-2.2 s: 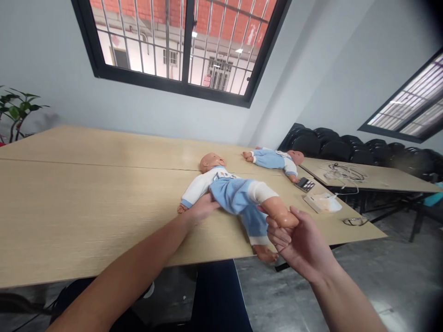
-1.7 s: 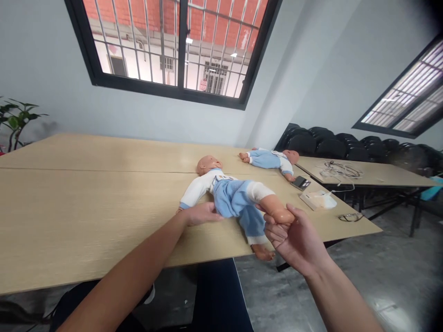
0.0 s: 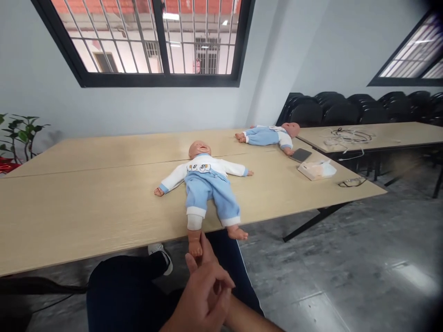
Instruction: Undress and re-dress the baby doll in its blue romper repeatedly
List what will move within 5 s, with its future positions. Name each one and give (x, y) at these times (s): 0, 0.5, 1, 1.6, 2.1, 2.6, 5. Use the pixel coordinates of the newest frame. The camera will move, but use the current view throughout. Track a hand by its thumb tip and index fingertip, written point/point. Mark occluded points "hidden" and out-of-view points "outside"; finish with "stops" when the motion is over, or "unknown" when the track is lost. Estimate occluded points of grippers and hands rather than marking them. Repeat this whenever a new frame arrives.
blue doll romper: (206, 189) (206, 189) (206, 189) (193, 189) (198, 191) (190, 190) hidden
left hand: (226, 285)/(232, 284) (232, 241)/(244, 228) (214, 233)/(210, 223) (164, 210)/(162, 203) (161, 210)/(160, 205) (137, 197)/(142, 195) (213, 217)/(202, 204)

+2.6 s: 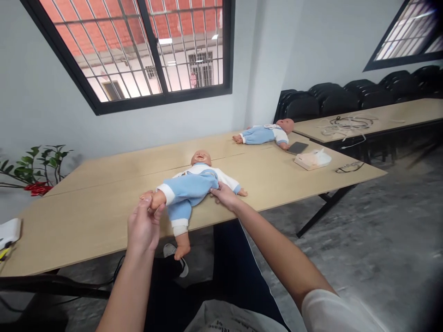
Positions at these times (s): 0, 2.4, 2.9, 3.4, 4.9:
blue doll romper: (192, 188) hidden (204, 190) stops
left hand: (149, 194)/(153, 193) (209, 204)/(201, 196) (246, 228)/(246, 224) (177, 184)/(180, 181) (186, 181)/(188, 179)

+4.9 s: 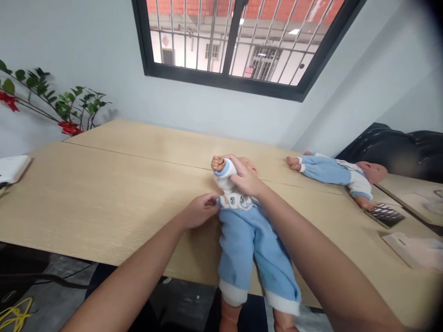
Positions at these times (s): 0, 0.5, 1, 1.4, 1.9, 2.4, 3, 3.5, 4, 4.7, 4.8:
baby doll in white top: (242, 205) (243, 202) (248, 213) (250, 215) (247, 212) (250, 210) (250, 203) (252, 198) (251, 200) (258, 205) (256, 206)
blue doll romper: (251, 238) (250, 237) (254, 238) (250, 241) (252, 239) (253, 234) (252, 231) (252, 228) (253, 230) (262, 239) (260, 240)
left hand: (222, 205)/(223, 201) (212, 190)/(213, 188) (217, 196)/(217, 195) (215, 192)/(208, 194) (217, 192)/(218, 194) (225, 198)/(219, 192) (220, 195)/(220, 187) (220, 197)/(224, 190) (228, 208)/(235, 203) (233, 214)/(239, 208) (232, 214)/(238, 207)
right hand: (229, 177)/(220, 160) (231, 174)/(227, 154) (238, 193)/(231, 188) (224, 195)/(220, 196) (226, 181)/(229, 194) (235, 179)/(232, 183) (236, 174)/(238, 180) (240, 167)/(244, 175) (223, 188)/(233, 187) (221, 176)/(229, 172) (221, 179)/(229, 175)

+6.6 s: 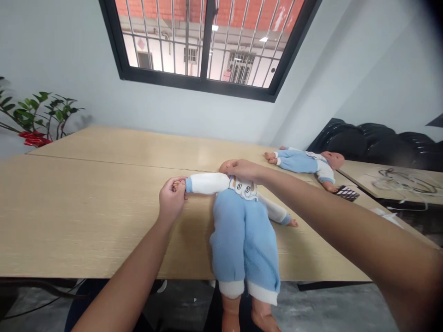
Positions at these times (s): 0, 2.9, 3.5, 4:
baby doll in white top: (240, 198) (230, 200) stops
left hand: (185, 181)/(187, 180) (234, 190)/(242, 187) (251, 180)/(249, 182) (245, 180)/(244, 185)

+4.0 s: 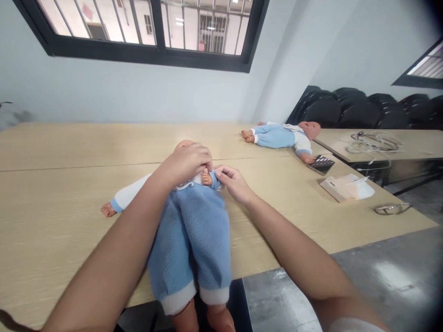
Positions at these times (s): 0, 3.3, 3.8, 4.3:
baby doll in white top: (193, 190) (201, 186) (197, 181) (202, 187)
blue doll romper: (192, 229) (201, 221) (207, 223) (207, 223)
left hand: (210, 166)/(210, 172) (216, 139)/(221, 133) (249, 178)/(254, 181) (256, 218)/(264, 215)
right hand: (214, 172)/(212, 178) (229, 173)/(221, 182) unknown

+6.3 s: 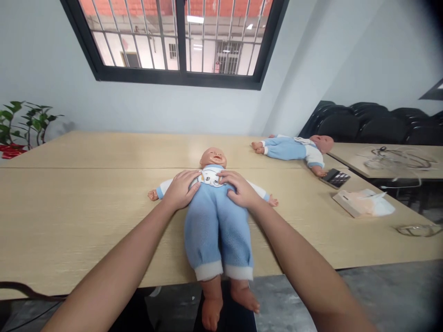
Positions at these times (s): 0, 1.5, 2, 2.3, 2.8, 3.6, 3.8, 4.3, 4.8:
left hand: (200, 182)/(204, 173) (181, 187)/(179, 181) (191, 192)/(193, 184) (211, 269)/(222, 268) (256, 289)/(258, 267) (251, 221)/(238, 228) (249, 217)/(238, 224) stops
right hand: (230, 191)/(219, 185) (236, 176)/(235, 178) (237, 173)/(233, 171) (229, 178)/(224, 171) (229, 178)/(224, 171) (232, 175)/(228, 170) (236, 173)/(233, 168) (232, 177)/(226, 173) (232, 177)/(226, 173)

